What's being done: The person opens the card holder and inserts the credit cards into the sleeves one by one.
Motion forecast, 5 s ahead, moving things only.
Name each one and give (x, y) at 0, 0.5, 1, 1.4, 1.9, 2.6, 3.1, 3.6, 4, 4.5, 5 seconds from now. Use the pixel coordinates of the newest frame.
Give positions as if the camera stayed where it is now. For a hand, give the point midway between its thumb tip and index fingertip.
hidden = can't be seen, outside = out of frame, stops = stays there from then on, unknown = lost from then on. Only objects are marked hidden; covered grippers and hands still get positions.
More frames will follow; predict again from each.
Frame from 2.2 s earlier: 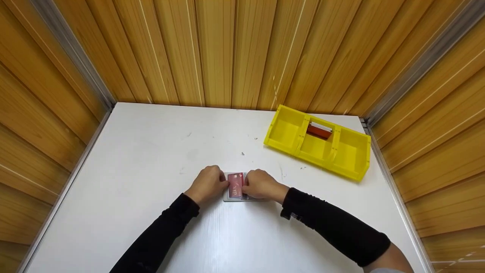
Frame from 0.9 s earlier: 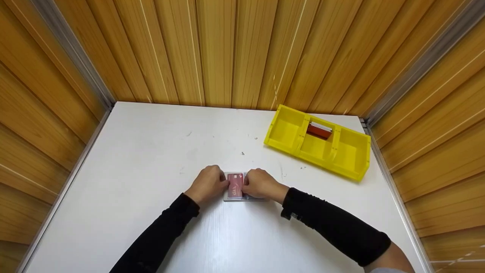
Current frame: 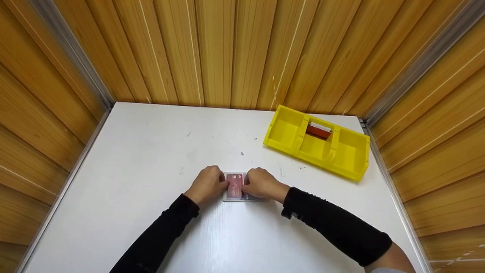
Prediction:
right hand: (250, 193) (253, 184) (260, 175) (262, 175) (262, 178) (263, 179) (262, 179) (262, 178) (261, 177) (262, 177) (258, 175)

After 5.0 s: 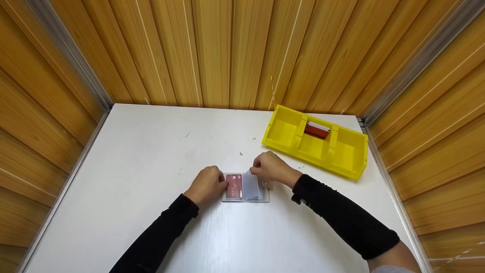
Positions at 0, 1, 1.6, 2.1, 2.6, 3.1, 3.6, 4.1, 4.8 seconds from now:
right hand: (256, 175) (245, 174) (240, 177) (242, 182) (250, 176) (267, 156) (289, 146) (307, 140) (322, 137)

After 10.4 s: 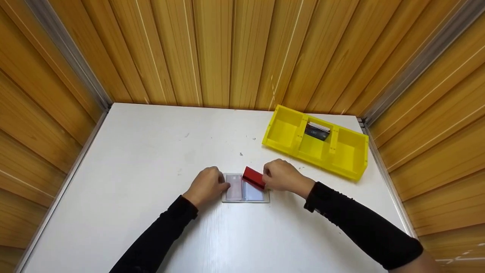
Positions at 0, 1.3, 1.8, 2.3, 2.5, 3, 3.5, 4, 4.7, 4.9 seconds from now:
red card with black magnetic stripe: hidden (253, 181) (252, 182) (251, 184) (250, 184) (249, 184) (245, 184) (242, 185) (237, 186) (237, 185)

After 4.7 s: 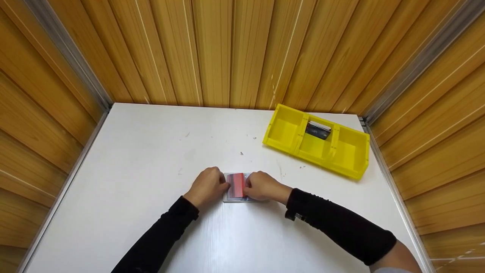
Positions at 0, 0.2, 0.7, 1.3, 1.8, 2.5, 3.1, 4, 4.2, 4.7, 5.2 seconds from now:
right hand: (253, 195) (252, 195) (251, 195) (251, 195) (258, 184) (263, 179) (262, 178) (265, 178) (262, 176) (248, 176) (244, 184)

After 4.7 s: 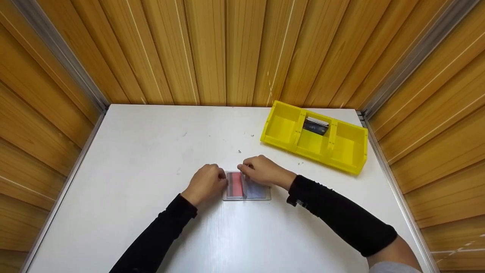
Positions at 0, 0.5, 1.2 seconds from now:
left hand: (228, 183) (220, 180) (217, 182)
right hand: (246, 174) (242, 182) (254, 179)

